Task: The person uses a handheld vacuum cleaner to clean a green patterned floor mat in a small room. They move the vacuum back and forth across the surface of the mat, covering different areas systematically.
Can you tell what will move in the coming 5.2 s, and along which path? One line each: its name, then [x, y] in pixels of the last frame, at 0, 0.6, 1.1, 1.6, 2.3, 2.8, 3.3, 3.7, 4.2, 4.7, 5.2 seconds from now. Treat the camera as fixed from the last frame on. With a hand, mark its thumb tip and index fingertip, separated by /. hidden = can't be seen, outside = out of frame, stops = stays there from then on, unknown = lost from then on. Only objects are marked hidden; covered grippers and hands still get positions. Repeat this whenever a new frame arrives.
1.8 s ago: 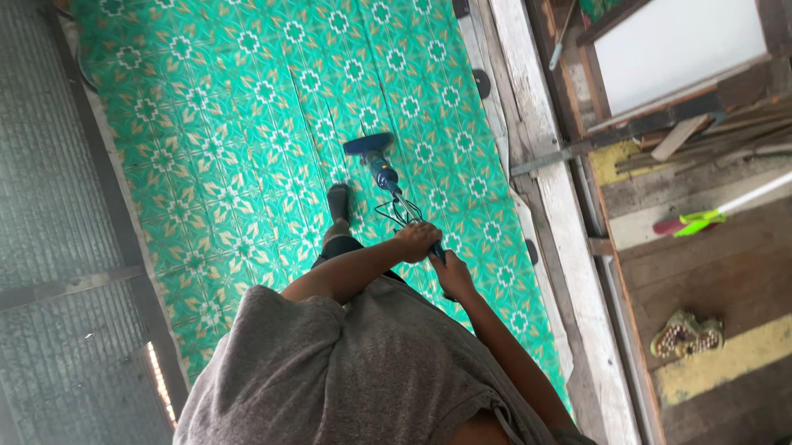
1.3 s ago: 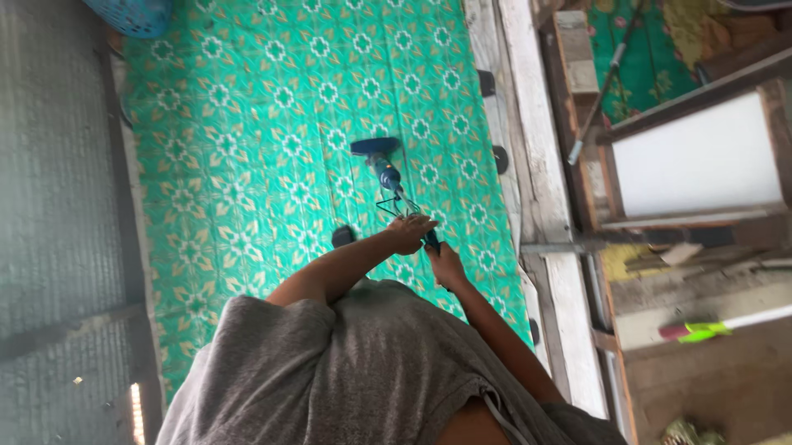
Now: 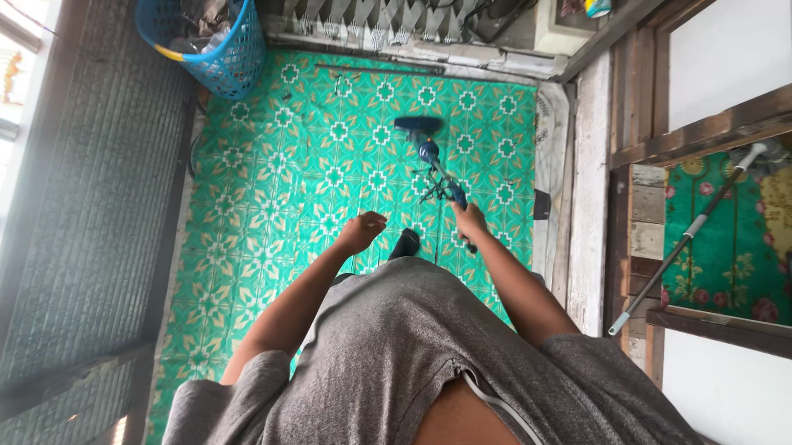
blue corded stick vacuum cleaner: [432, 158] [444, 251] [444, 356] [459, 421] [456, 348] [453, 317] [455, 390] [456, 409] [461, 348] [463, 260] [466, 182]
left hand: [383, 226]/[384, 220] [391, 303]/[392, 297] [419, 409]/[421, 397] outside [476, 437]/[487, 427] [470, 398]/[484, 387] outside outside [480, 426]/[487, 417] [483, 326]/[488, 319] [484, 244]/[493, 237]
right hand: [452, 201]/[461, 214] [468, 310]/[475, 322] [471, 441]/outside outside outside [473, 404]/[479, 418] outside outside [481, 439]/outside [483, 329]/[484, 341] [489, 245]/[489, 258]

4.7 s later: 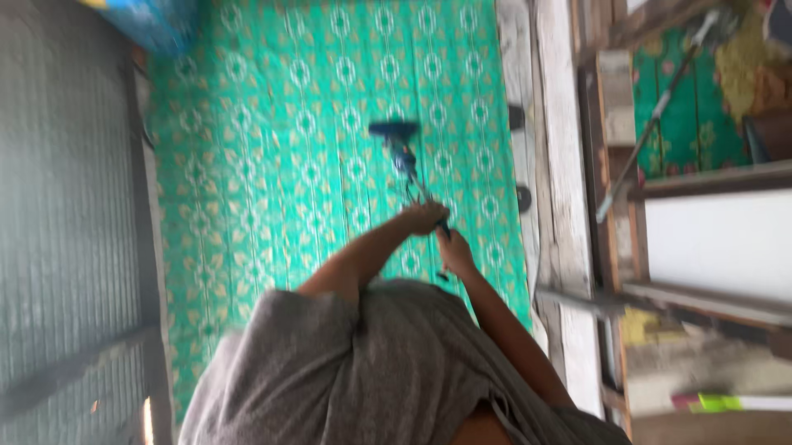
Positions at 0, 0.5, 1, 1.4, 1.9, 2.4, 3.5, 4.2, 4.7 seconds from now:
blue corded stick vacuum cleaner: [407, 167] [397, 87] outside [367, 6] [394, 67] [389, 185] [384, 210] [386, 108] [397, 164]
left hand: [439, 230]/[444, 222] [427, 149]/[435, 140] [399, 65]/[406, 53] [400, 66]/[407, 59] [428, 143]/[434, 132] [432, 266]/[439, 256] [419, 297]/[424, 288] [417, 181]/[424, 175] [443, 244]/[447, 235]
right hand: [436, 227]/[441, 243] [428, 143]/[432, 159] [397, 47]/[403, 64] [400, 53]/[405, 71] [429, 136]/[430, 153] [432, 263]/[432, 277] [419, 299]/[420, 312] [417, 178]/[422, 196] [443, 242]/[450, 260]

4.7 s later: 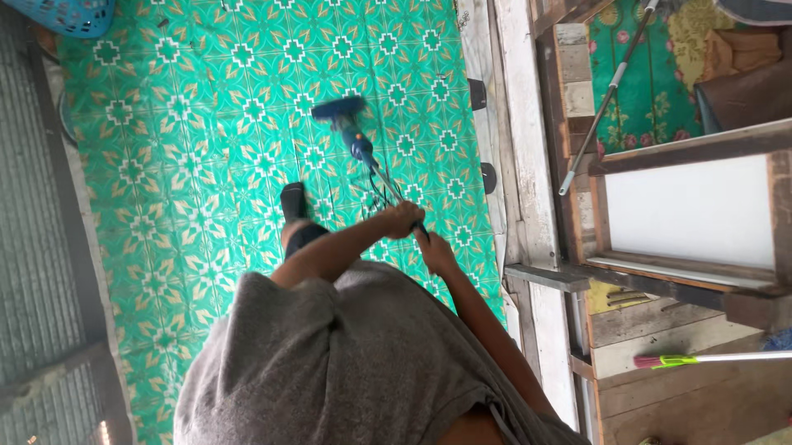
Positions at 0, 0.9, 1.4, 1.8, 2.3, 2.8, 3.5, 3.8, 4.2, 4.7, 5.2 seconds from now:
blue corded stick vacuum cleaner: [364, 153] [371, 214] [345, 159] [354, 215] [364, 335] [376, 403] [377, 370] [379, 328] [377, 296] [375, 301] [358, 363]
left hand: [416, 232]/[419, 223] [414, 285]/[417, 277] [375, 223]/[381, 218] [404, 265]/[405, 255] [417, 370]/[420, 361] outside outside/[419, 439] [413, 405]/[417, 397] [407, 375]/[413, 362] [403, 369]/[407, 360] [402, 443]/[407, 431]
right hand: [416, 232]/[424, 248] [416, 293]/[418, 306] [376, 227]/[381, 243] [404, 268]/[404, 283] [420, 387]/[416, 395] outside outside [415, 417]/[410, 420] [412, 378]/[407, 379] [404, 377]/[400, 379] outside

